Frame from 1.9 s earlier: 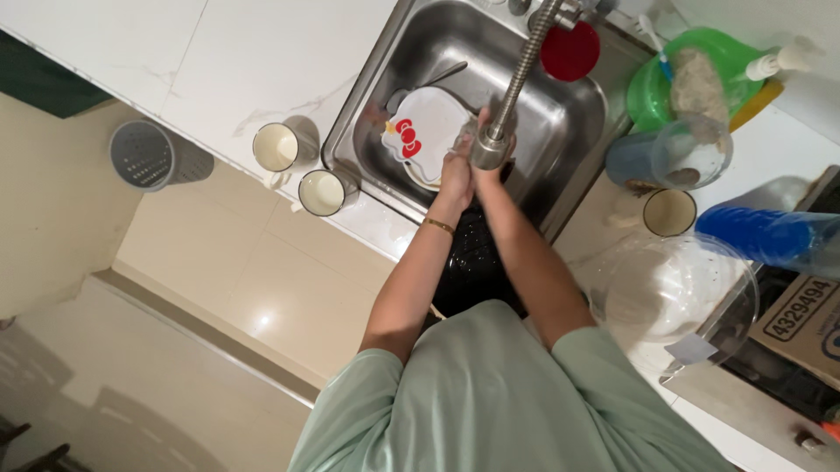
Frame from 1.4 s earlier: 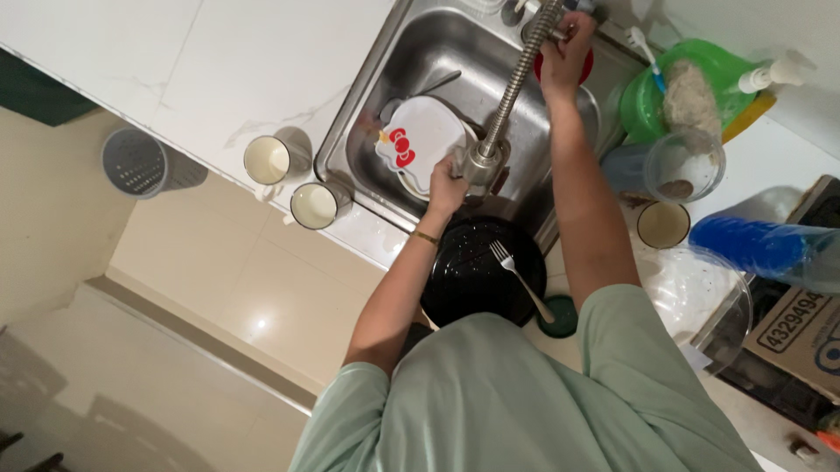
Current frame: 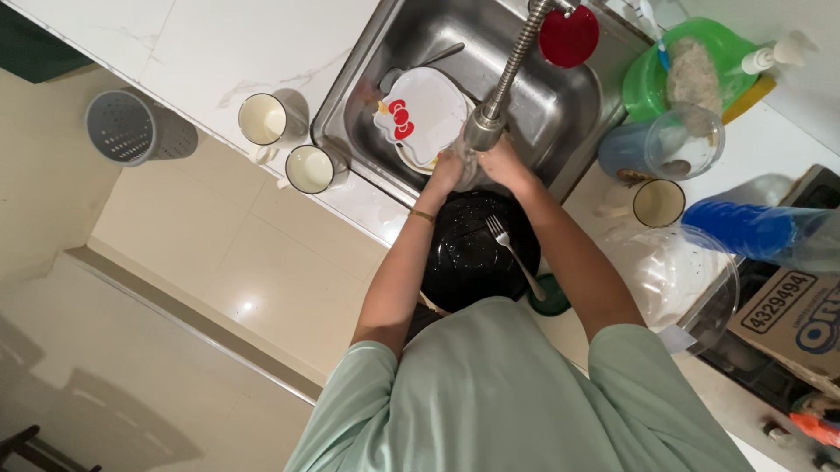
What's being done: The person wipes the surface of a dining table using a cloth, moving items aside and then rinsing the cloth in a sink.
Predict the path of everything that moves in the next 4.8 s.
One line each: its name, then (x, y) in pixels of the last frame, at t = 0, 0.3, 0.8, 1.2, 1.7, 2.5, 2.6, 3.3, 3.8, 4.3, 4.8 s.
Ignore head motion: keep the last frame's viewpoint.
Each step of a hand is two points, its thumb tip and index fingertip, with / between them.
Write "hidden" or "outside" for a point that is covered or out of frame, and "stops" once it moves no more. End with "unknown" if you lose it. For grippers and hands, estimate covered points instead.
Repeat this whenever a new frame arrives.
grey cleaning cloth: (467, 164) (476, 168) (474, 163) (467, 157) (479, 155) (471, 149) (468, 150) (465, 149) (492, 163) (469, 151) (476, 157)
left hand: (460, 139)/(471, 149) (481, 154)/(484, 153) (462, 132)/(469, 136) (444, 121)/(448, 143) (492, 173)/(465, 122) (462, 145)/(471, 135) (454, 143)/(460, 137) (461, 159)/(459, 126) (478, 159)/(481, 131) (465, 135)/(461, 127) (495, 176)/(472, 121)
right hand: (469, 142)/(467, 135) (489, 128)/(475, 127) (480, 150)/(474, 145) (482, 135)/(481, 127) (491, 132)/(491, 118) (483, 130)/(471, 128) (479, 125)/(475, 122) (475, 145)/(466, 132) (484, 124)/(480, 100) (489, 143)/(486, 143) (471, 147)/(477, 123)

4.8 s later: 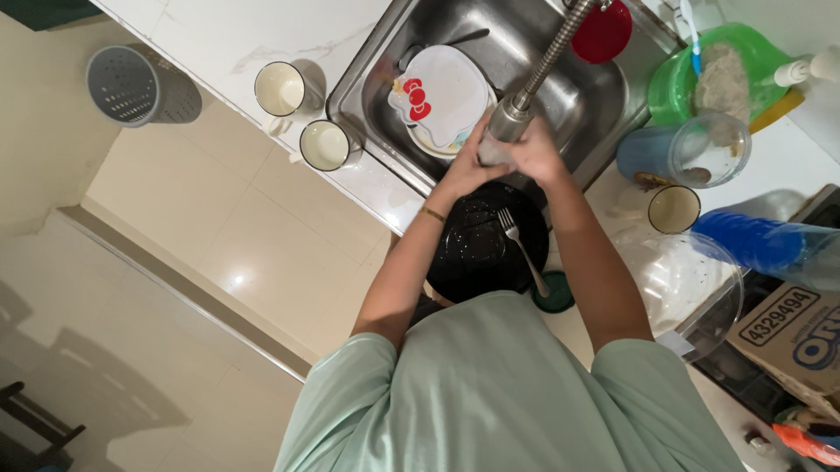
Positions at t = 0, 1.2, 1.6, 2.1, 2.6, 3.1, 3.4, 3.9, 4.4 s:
grey cleaning cloth: (493, 149) (487, 140) (473, 139) (483, 172) (477, 158) (509, 139) (498, 145) (475, 143) (512, 146)
left hand: (510, 171)/(493, 112) (474, 124)/(484, 133) (458, 125)/(462, 120) (492, 160)/(490, 152) (476, 125)/(464, 139) (483, 149)/(483, 122) (506, 150)/(510, 115) (463, 133)/(465, 134) (486, 155)/(488, 133)
right hand: (490, 139)/(498, 115) (495, 118)/(488, 116) (486, 134)/(490, 115) (512, 117)/(508, 112) (492, 133)/(486, 130) (536, 115)/(532, 103) (523, 134)/(495, 134) (482, 119)/(486, 115) (531, 104)/(540, 108)

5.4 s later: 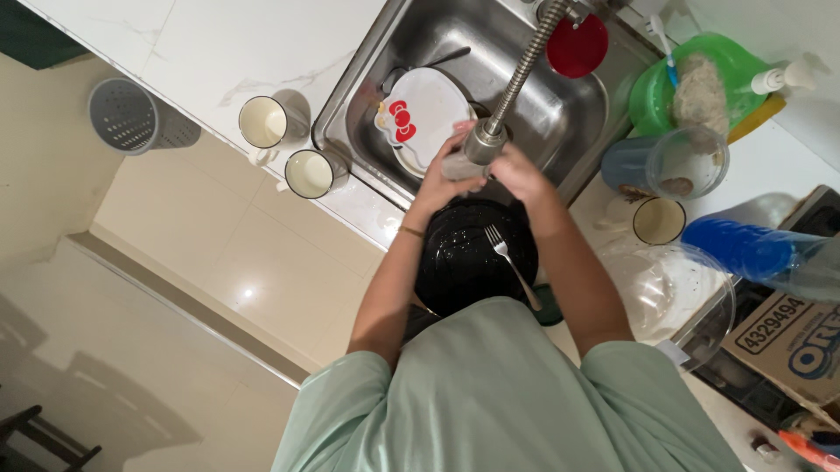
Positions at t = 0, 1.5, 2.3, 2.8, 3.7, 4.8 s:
grey cleaning cloth: (463, 165) (523, 162) (490, 173) (390, 222) outside outside
left hand: (479, 185)/(468, 139) (526, 171)/(538, 138) (488, 150)/(498, 156) (375, 209)/(384, 200) outside outside
right hand: (467, 148)/(460, 129) (537, 134)/(518, 139) (481, 166)/(491, 173) (383, 223)/(387, 216) outside outside

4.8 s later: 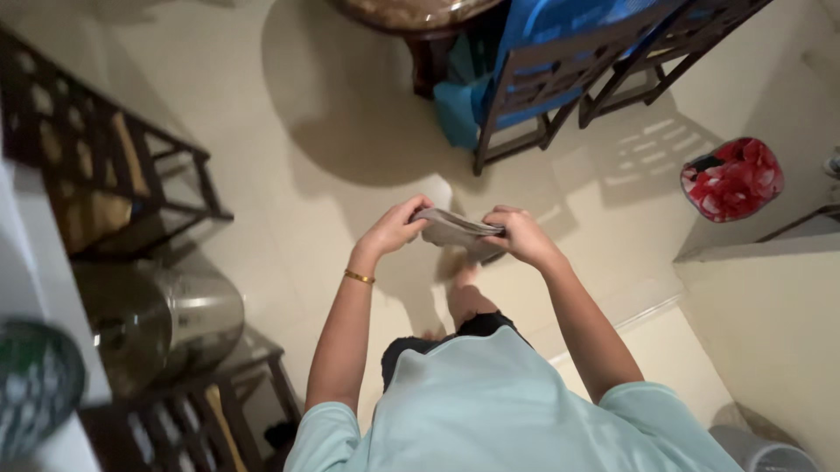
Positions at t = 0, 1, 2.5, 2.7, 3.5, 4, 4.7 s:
grey cleaning cloth: (455, 223) outside outside outside outside outside outside
left hand: (429, 223)/(429, 212) outside outside outside outside outside outside
right hand: (481, 241)/(483, 230) outside outside outside outside outside outside

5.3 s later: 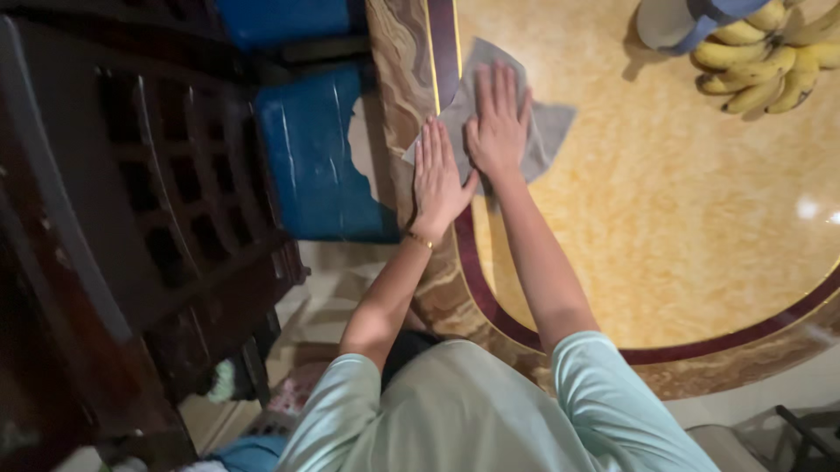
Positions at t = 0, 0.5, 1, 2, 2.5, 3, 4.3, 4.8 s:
grey cleaning cloth: (491, 121) (456, 158) (624, 136) (532, 326) (696, 368) (828, 304) outside outside
left hand: (475, 172)/(437, 123) (438, 184)/(415, 136) (596, 135)/(598, 82) (509, 333)/(509, 302) (665, 371)/(681, 342) (819, 311)/(838, 275) outside outside
right hand: (469, 120)/(485, 68) (435, 166)/(435, 126) (617, 116)/(661, 92) (516, 328)/(529, 300) (695, 370)/(711, 349) outside outside outside

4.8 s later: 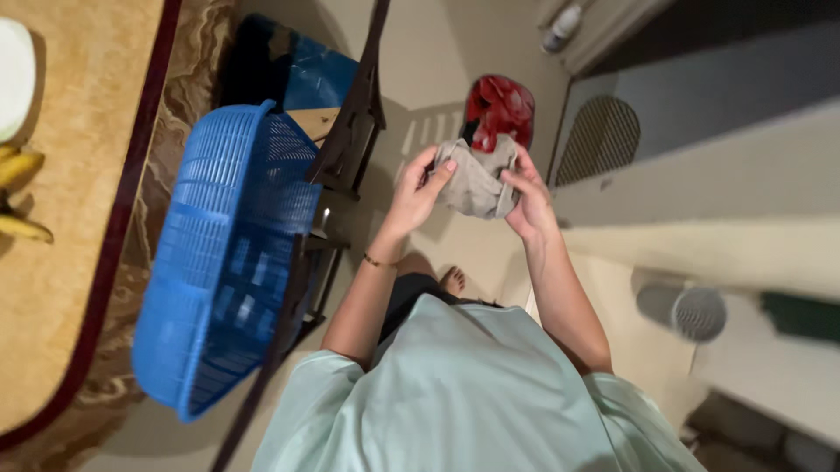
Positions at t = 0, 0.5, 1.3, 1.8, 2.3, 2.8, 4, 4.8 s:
grey cleaning cloth: (475, 177) outside outside outside (132, 59) (97, 75) outside outside
left hand: (452, 165)/(452, 161) outside outside outside (151, 58)/(128, 84) (102, 71)/(73, 90) outside outside
right hand: (502, 178)/(503, 145) outside outside outside (128, 61)/(87, 58) (102, 73)/(65, 73) outside outside

